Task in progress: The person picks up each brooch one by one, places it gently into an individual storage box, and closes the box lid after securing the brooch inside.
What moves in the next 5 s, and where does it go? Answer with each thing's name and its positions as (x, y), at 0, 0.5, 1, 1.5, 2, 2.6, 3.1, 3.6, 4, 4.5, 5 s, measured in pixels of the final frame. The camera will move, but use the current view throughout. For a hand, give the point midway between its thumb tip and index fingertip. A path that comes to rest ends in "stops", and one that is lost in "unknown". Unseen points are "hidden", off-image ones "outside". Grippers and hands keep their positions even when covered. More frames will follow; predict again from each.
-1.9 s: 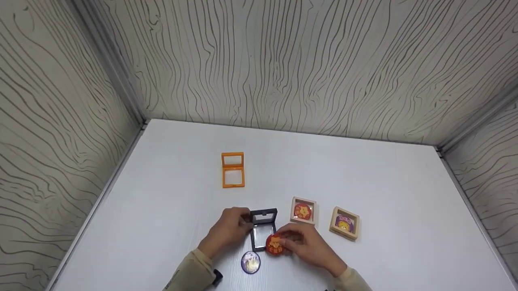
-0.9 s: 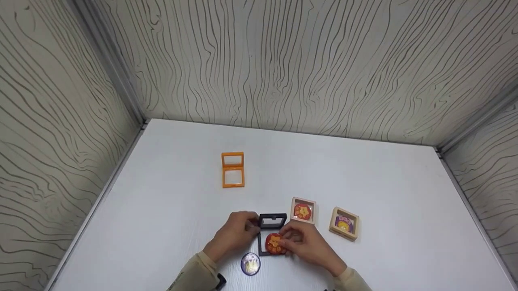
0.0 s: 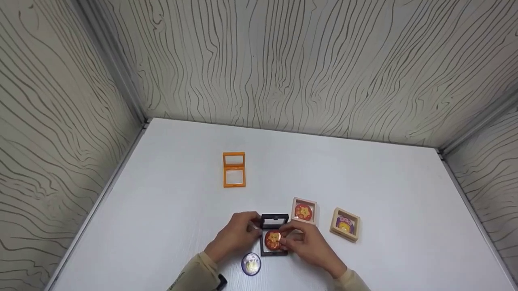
left hand: (269, 236) (272, 240) (273, 244) (274, 248) (276, 251) (278, 250) (278, 248) (275, 243) stops
right hand: (285, 243) (286, 243) (287, 243) (295, 238) (295, 225) (296, 228) (294, 234) (290, 243) (289, 246) (288, 251) (289, 252)

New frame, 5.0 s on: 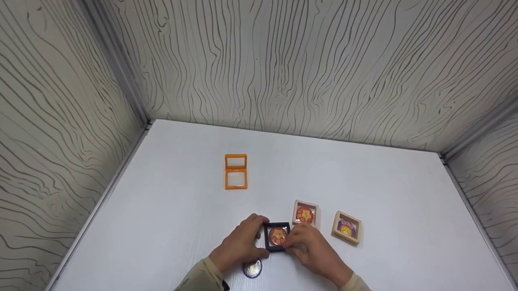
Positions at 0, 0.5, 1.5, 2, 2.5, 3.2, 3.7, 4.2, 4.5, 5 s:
orange hinged display box: (236, 171) (236, 171) (236, 171) (236, 171) (236, 171) (236, 171) (236, 172) (237, 172) (237, 174) (238, 182)
left hand: (276, 246) (276, 247) (271, 234) (242, 193) (225, 175) (233, 175) (235, 174) (236, 175) (236, 177) (237, 184)
right hand: (290, 255) (290, 257) (288, 254) (271, 255) (260, 261) (256, 265) (255, 271) stops

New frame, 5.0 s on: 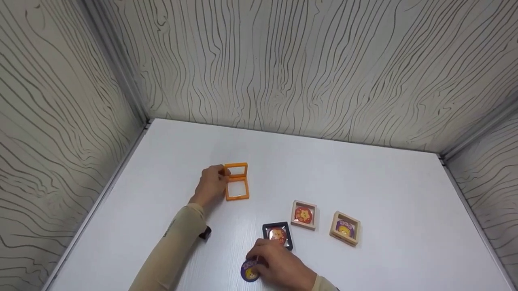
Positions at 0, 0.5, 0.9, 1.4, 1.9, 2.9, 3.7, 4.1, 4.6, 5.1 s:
orange hinged display box: (236, 182) (235, 190) (234, 198) (235, 212) (236, 224) (238, 236) stops
round purple brooch: (250, 271) (251, 270) (251, 266) (253, 258) (252, 257) (241, 242) stops
left hand: (235, 184) (235, 192) (234, 200) (232, 213) (234, 224) (235, 236) (235, 235) (236, 235) (235, 235) (239, 245)
right hand: (254, 271) (254, 269) (255, 265) (258, 257) (258, 256) (251, 242) (249, 241) (251, 241) (259, 229) (253, 220)

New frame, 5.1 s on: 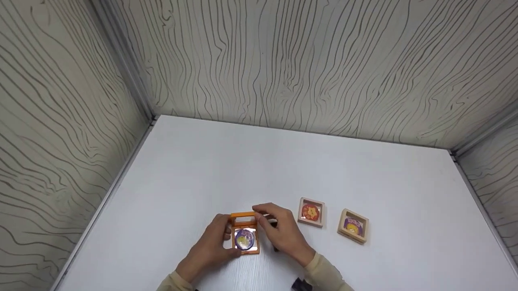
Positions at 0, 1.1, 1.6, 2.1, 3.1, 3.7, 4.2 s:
right hand: (260, 217) (260, 222) (260, 232) (260, 241) (258, 252) stops

